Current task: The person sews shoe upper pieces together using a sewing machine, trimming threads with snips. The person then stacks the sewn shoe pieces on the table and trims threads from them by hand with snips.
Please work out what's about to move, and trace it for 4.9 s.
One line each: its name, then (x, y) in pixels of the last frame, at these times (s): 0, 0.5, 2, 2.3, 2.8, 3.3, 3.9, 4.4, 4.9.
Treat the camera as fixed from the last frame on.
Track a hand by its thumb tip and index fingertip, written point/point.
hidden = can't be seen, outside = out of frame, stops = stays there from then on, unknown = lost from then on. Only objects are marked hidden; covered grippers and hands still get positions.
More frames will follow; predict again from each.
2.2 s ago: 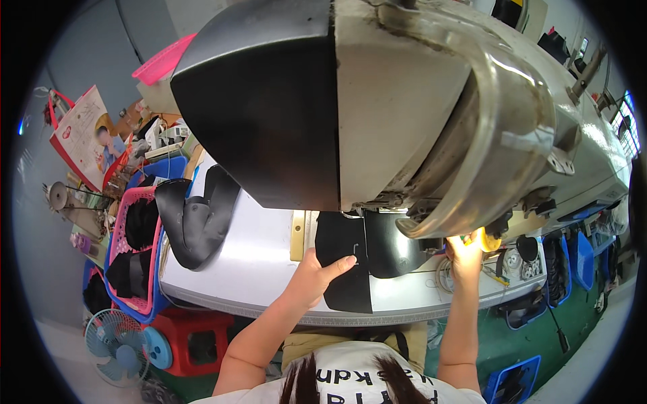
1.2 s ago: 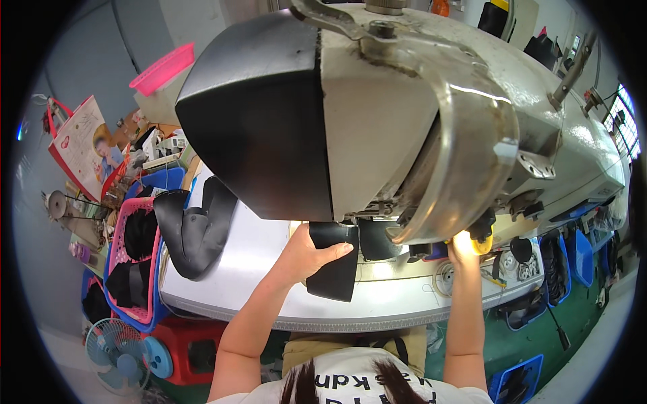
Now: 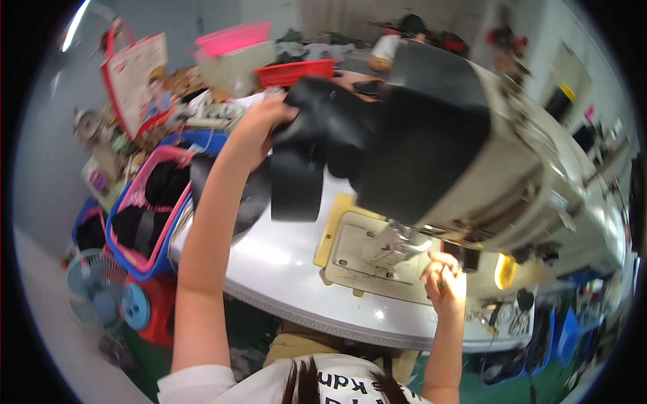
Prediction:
black leather shoe upper: (318, 131) (396, 32) hidden hidden hidden hidden hidden hidden hidden
black leather shoe upper: (248, 197) (248, 197) (232, 206) (311, 282) (368, 303) (395, 292) (398, 290) (401, 286) (400, 282)
thread snips: (442, 278) (432, 304) (422, 307) (391, 297) (420, 287) hidden hidden hidden hidden
left hand: (305, 111)/(313, 105) (405, 56)/(390, 50) (217, 196)/(214, 183) (285, 273)/(289, 252) (355, 279)/(357, 263) (391, 245)/(387, 233) (391, 242)/(390, 230) (389, 237)/(386, 219) (391, 267)/(390, 254)
right hand: (444, 270)/(432, 257) (415, 303)/(414, 300) (412, 303)/(410, 303) (377, 296)/(380, 280) (401, 295)/(409, 284) (437, 264)/(439, 259) (439, 260)/(437, 253) (444, 262)/(444, 256) (444, 265)/(451, 262)

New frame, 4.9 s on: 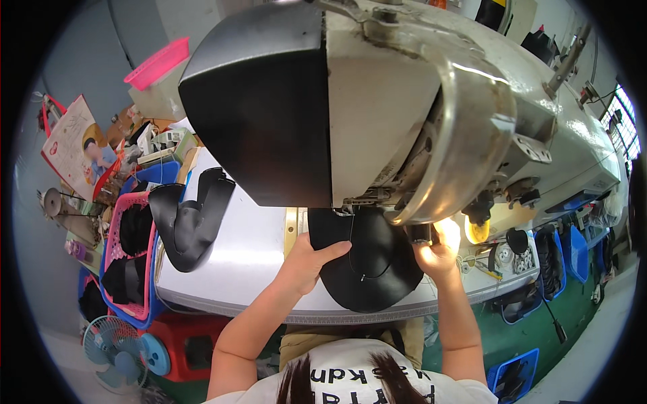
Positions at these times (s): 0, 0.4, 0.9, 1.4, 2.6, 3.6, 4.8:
black leather shoe upper: (369, 257) (374, 255) (375, 252) (372, 246) (368, 234) (384, 244) (357, 249)
left hand: (349, 246)/(346, 231) (355, 249)/(351, 243) (356, 253)/(354, 246) (357, 243)/(353, 241) (353, 236)/(352, 239) (375, 245)/(376, 248) (337, 243)/(339, 239)
right hand: (408, 227)/(413, 222) (435, 241)/(434, 244) (429, 239)/(433, 221) (437, 228)/(437, 216) (430, 238)/(425, 235) (391, 277)/(387, 281) (431, 225)/(438, 218)

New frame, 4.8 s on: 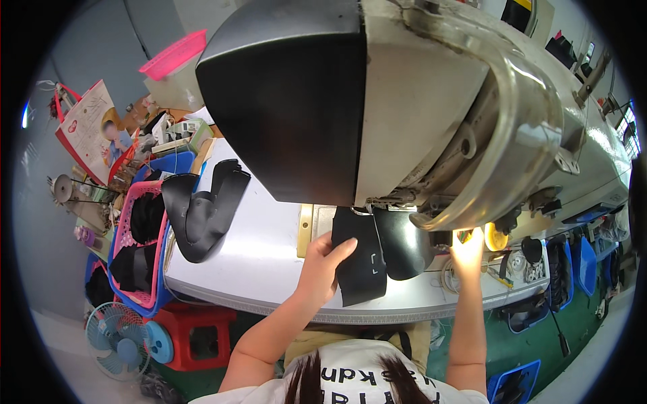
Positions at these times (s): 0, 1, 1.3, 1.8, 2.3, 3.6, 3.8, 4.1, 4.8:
black leather shoe upper: (374, 247) (362, 245) (353, 250) (351, 252) (350, 243) (198, 78) (216, 87) (255, 155) (254, 157)
left hand: (355, 241)/(357, 236) (361, 243)/(358, 228) (363, 241)/(354, 223) (366, 239)/(355, 215) (363, 212)/(364, 191) (169, 91)/(174, 78) (209, 110)/(209, 103) (250, 170)/(260, 178) (181, 221)/(169, 224)
right hand: (450, 228)/(456, 222) (463, 219)/(464, 215) (469, 218)/(467, 215) (464, 216)/(473, 212) (460, 208)/(462, 198) (423, 266)/(421, 264) stops

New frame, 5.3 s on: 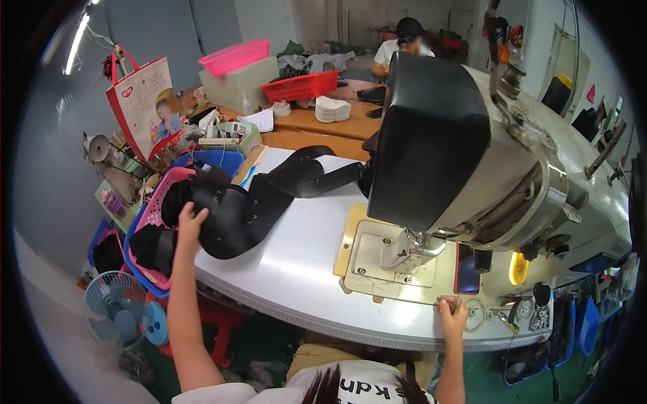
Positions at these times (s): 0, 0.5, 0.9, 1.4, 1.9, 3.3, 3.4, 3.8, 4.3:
black leather shoe upper: (303, 174) (303, 174) (302, 173) (288, 181) stops
black leather shoe upper: (233, 214) (209, 235) (204, 235) (204, 235) (205, 234) (381, 331) (386, 330) (386, 319) (417, 299)
stack of black shoe uppers: (233, 222) (215, 240) stops
thread snips: (456, 304) (457, 304) (456, 305) (457, 306) (460, 306) (413, 327) (412, 327) (425, 297) hidden
left hand: (208, 213)/(204, 203) (197, 239)/(181, 228) (272, 180)/(275, 178) (256, 203)/(253, 195) (199, 244)/(177, 241) (358, 335)/(366, 315) (365, 331)/(370, 317) (366, 298)/(364, 288) (398, 257)/(393, 247)
right hand: (444, 301)/(442, 301) (445, 300)/(444, 300) (444, 302)/(443, 301) (445, 302)/(444, 301) (449, 300)/(447, 300) (400, 339)/(409, 333) (399, 338)/(409, 332) (411, 305)/(418, 296) (443, 267)/(450, 259)

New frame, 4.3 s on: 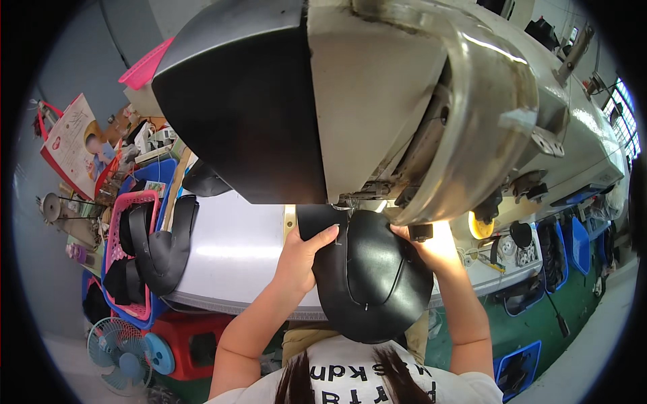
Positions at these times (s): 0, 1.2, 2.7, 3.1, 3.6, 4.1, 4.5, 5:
black leather shoe upper: (369, 271) (374, 253) (371, 245) (368, 239) (368, 232) (367, 229) (368, 226) (383, 234)
left hand: (337, 228)/(330, 217) (334, 207)/(334, 192) (359, 244)/(356, 236) (360, 239)/(359, 236) (362, 234)/(362, 229) (365, 233)/(362, 234) (361, 234)/(358, 233) (342, 218)/(341, 215)
right hand: (392, 228)/(400, 216) (415, 200)/(415, 206) (433, 233)/(434, 222) (437, 224)/(437, 216) (442, 220)/(437, 207) (436, 217)/(434, 206) (424, 233)/(427, 226) (405, 265)/(406, 255)

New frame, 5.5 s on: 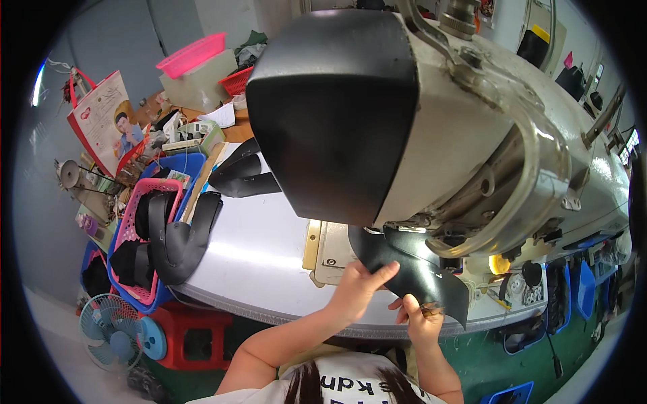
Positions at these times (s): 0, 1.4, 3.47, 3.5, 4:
black leather shoe upper: (406, 265) (382, 269) (361, 248) (363, 248) (239, 127)
thread snips: (431, 309) hidden hidden hidden (418, 271)
left hand: (393, 261)/(393, 264) (377, 277)/(373, 263) (360, 169)/(365, 164) (362, 168)/(368, 163) (217, 154)/(218, 151)
right hand: (410, 296)/(403, 293) (455, 248)/(461, 242) (456, 225)/(437, 228) (457, 222)/(432, 226) (402, 272)/(398, 270)

